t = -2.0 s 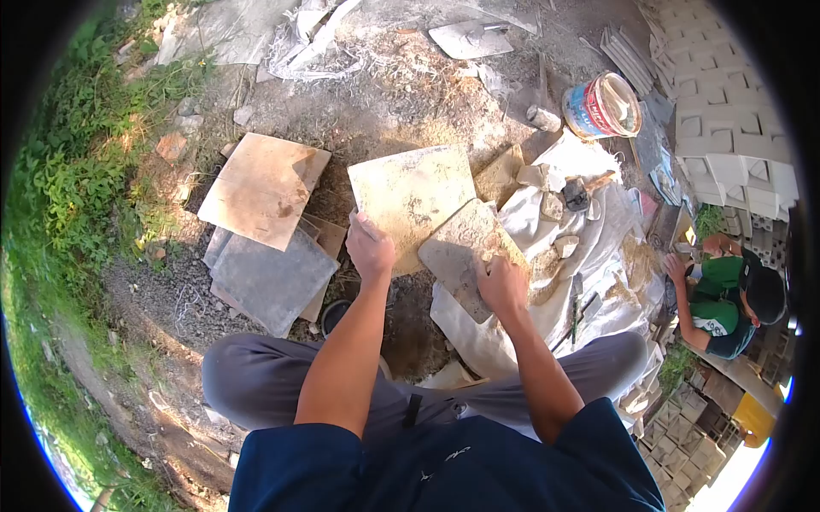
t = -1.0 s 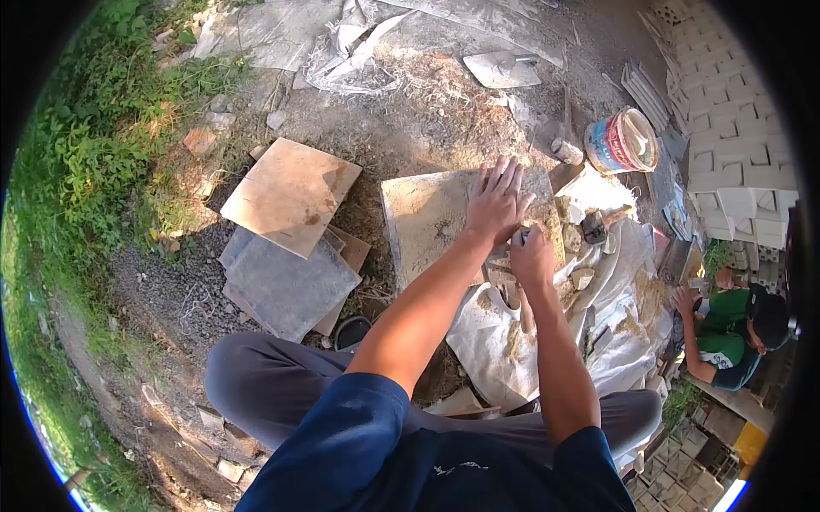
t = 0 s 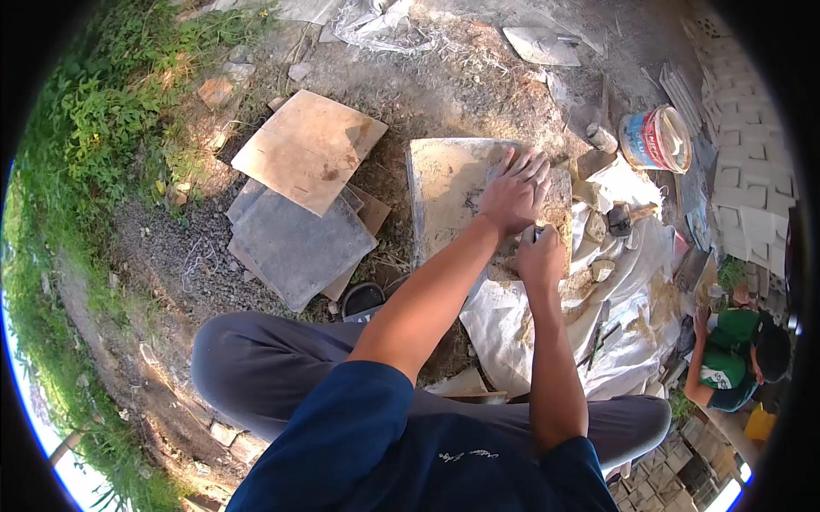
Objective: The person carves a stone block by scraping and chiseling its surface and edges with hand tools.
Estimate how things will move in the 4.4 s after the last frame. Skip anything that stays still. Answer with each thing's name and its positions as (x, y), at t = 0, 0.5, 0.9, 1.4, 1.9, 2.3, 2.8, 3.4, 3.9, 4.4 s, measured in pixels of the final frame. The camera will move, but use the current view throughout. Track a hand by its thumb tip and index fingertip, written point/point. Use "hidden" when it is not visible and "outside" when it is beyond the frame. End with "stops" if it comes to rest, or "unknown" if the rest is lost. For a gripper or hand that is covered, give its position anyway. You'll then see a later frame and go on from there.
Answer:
square gray plastering float: (532, 224) (531, 259) (535, 286) (553, 284) (566, 265) (568, 252) (575, 291) (575, 305) stops
wooden-handled trowel: (533, 274) (533, 274) (533, 274) (533, 274) (533, 274) (533, 274) (533, 274) (533, 274) (549, 270) (532, 284)
left hand: (546, 183)/(547, 160) (536, 217)/(538, 194) (547, 250)/(551, 227) (571, 253)/(575, 232) (586, 234)/(590, 216) (590, 220)/(590, 206) (544, 304)/(551, 283) (536, 296)/(519, 272) (522, 312)/(516, 283) (524, 292)/(513, 271)
right hand: (530, 225)/(536, 237) (521, 263)/(528, 275) (527, 291)/(531, 300) (550, 293)/(551, 304) (557, 269)/(557, 281) (566, 256)/(565, 272) (583, 296)/(580, 307) (571, 297)/(582, 291) (547, 300)/(556, 290) (533, 314)/(534, 307)

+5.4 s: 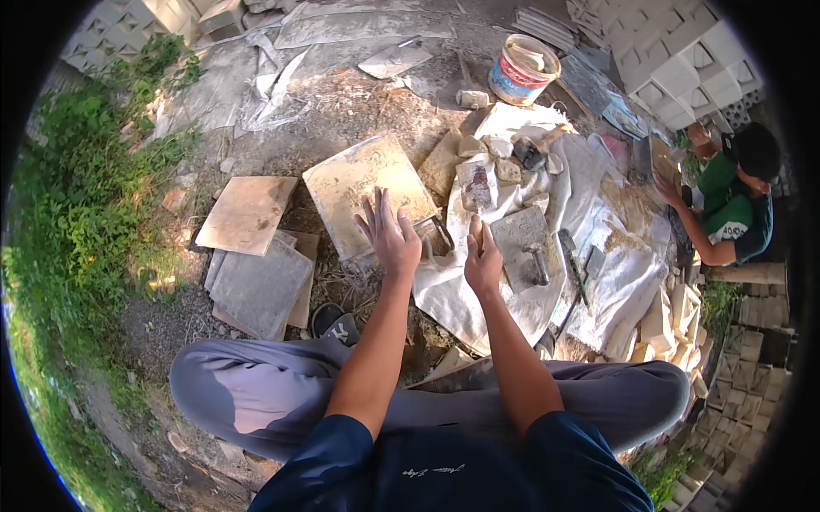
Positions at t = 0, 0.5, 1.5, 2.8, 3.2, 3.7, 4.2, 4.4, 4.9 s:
wooden-handled trowel: (477, 209) (488, 253) stops
green-handled scraper: (574, 266) (573, 261) (587, 192) (347, 184) (333, 183) (347, 194) (344, 189) (358, 174) (390, 171)
left hand: (402, 210)/(385, 190) (492, 255)/(489, 228) (461, 222)/(438, 202) (302, 230)/(320, 219) (301, 213)/(317, 206) (298, 224)/(321, 218) (298, 225)/(318, 222) (300, 221)/(317, 221) (305, 216)/(324, 225)
right hand: (471, 237)/(480, 221) (576, 272)/(587, 260) (582, 210)/(586, 224) (342, 166)/(341, 173) (287, 150)/(298, 165) (299, 172)/(303, 190) (289, 172)/(304, 186) (312, 147)/(324, 172) (424, 122)/(411, 144)

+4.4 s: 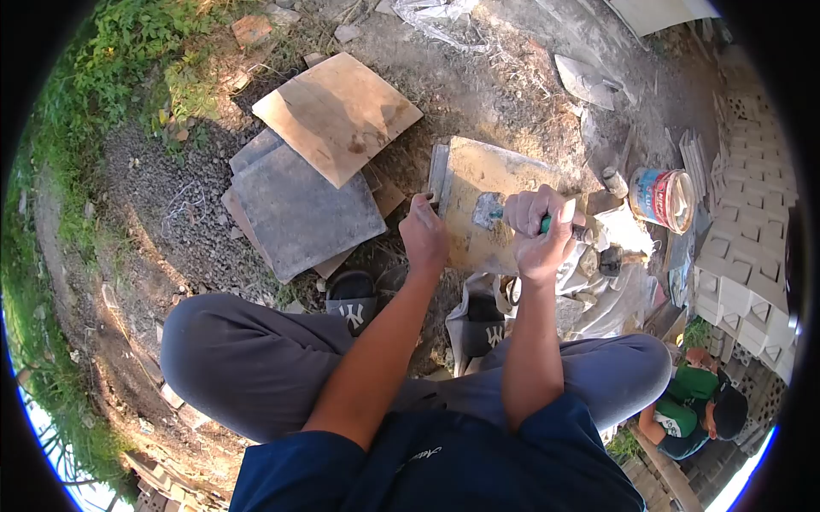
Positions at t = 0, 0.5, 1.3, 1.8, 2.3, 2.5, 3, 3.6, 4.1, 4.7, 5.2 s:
wooden-handled trowel: (528, 318) (528, 318) (528, 318) (539, 298) (554, 278) (559, 275) (542, 301) stops
green-handled scraper: (529, 219) (532, 211) (516, 189) (516, 189) (524, 185) (527, 169) (483, 116) (498, 100) (494, 122) stops
long dark metal wide-blade chisel: (582, 378) (582, 378) (582, 378) (582, 378) (582, 378) (582, 378) (582, 378) (582, 378) (582, 390) (557, 388) (598, 365)
left hand: (420, 196)/(430, 200) (429, 194)/(433, 209) (467, 209)/(452, 202) (526, 207)/(528, 180) (544, 213)/(556, 203) (549, 206)/(561, 192) (495, 154)/(505, 133) (534, 121)/(539, 115) (621, 292)/(633, 278) (593, 325)/(604, 312) (601, 316)/(607, 301)
right hand: (558, 202)/(535, 229) (615, 233)/(594, 245) (564, 271)/(557, 271) (536, 307)/(540, 304) (557, 290)/(560, 286) (568, 283)/(573, 276) (675, 293)/(680, 274) (634, 293)/(630, 285) (588, 381)/(591, 380) (554, 390)/(563, 391) (597, 371)/(593, 373)

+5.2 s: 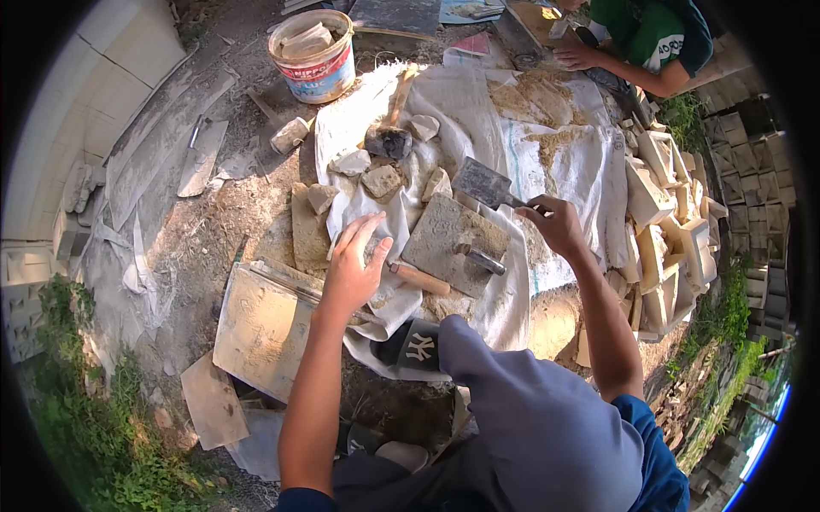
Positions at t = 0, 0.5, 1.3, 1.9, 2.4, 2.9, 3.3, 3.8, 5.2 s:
long dark metal wide-blade chisel: (515, 202) (402, 217) (317, 285) (233, 421) (223, 431) (223, 425) (226, 431) (227, 435) (236, 430)
left hand: (389, 239)/(380, 215) (334, 227)/(335, 227) (298, 323)/(302, 313) (256, 369)/(235, 360) stops
right hand: (521, 210)/(529, 208) (416, 221)/(424, 212) (385, 155)/(362, 198) (274, 413)/(262, 389) (232, 461)/(258, 410) (230, 452)/(252, 405) (225, 451)/(257, 409) (224, 455)/(256, 412) (227, 445)/(253, 425)

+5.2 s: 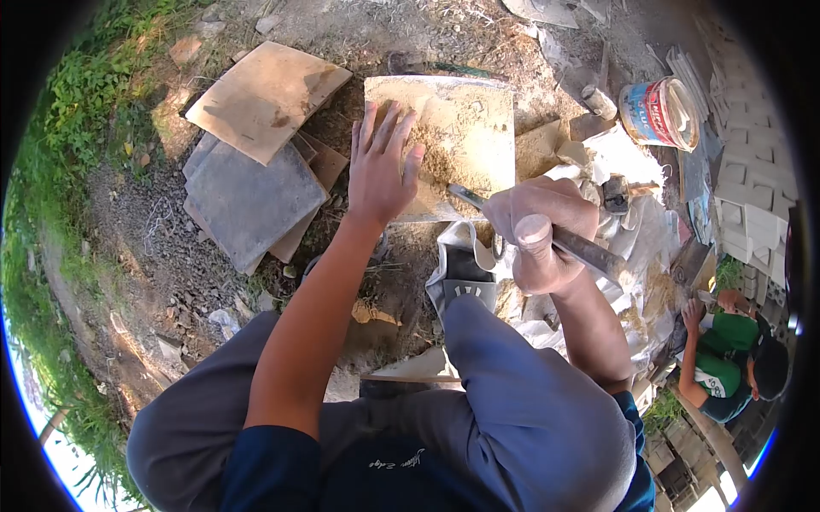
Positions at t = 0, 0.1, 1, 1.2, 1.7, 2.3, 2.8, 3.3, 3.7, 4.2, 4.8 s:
long dark metal wide-blade chisel: (532, 227) (559, 232) (602, 239) (589, 235) (584, 246) (586, 252) (574, 256) (574, 257) (575, 239) (563, 245) (605, 191)
right hand: (528, 231)/(507, 233) (553, 218)/(522, 230) (716, 351)/(643, 288) (686, 320)/(604, 269) (660, 329)/(590, 277) (630, 309)/(585, 278) (603, 322)/(572, 285) (631, 343)/(576, 280) (627, 304)/(573, 264) (639, 324)/(574, 264) (673, 224)/(646, 169)

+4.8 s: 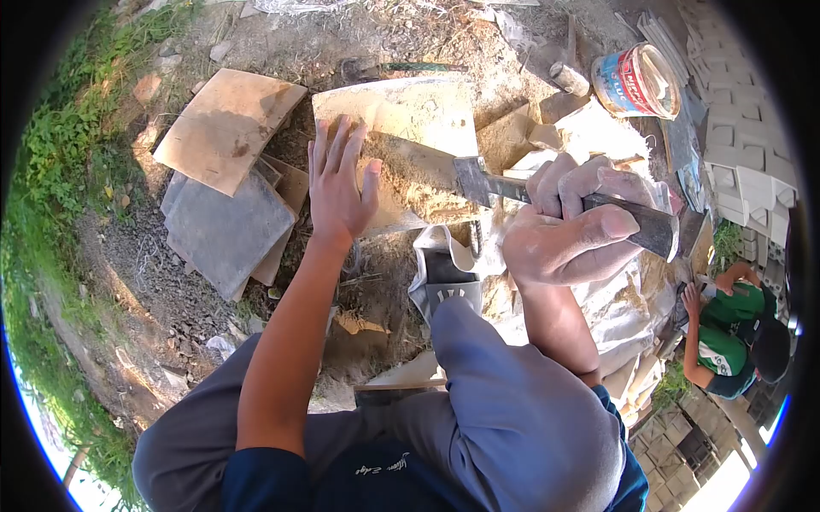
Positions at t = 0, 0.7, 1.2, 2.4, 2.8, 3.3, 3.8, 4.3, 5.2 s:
long dark metal wide-blade chisel: (551, 196) (555, 206) (558, 208) (562, 198) (559, 193) (556, 192) (551, 177) (548, 182) (544, 200)
left hand: (370, 157)/(361, 125) (370, 160)/(362, 125) (373, 161)/(362, 126) (356, 158)/(341, 120) stops
right hand: (637, 232)/(607, 158) (639, 200)/(633, 191) (638, 206)/(619, 188) (688, 327)/(605, 215) (699, 292)/(614, 201) (701, 260)/(603, 189) (694, 246)/(582, 171) (683, 256)/(578, 176) (671, 303)/(575, 206)

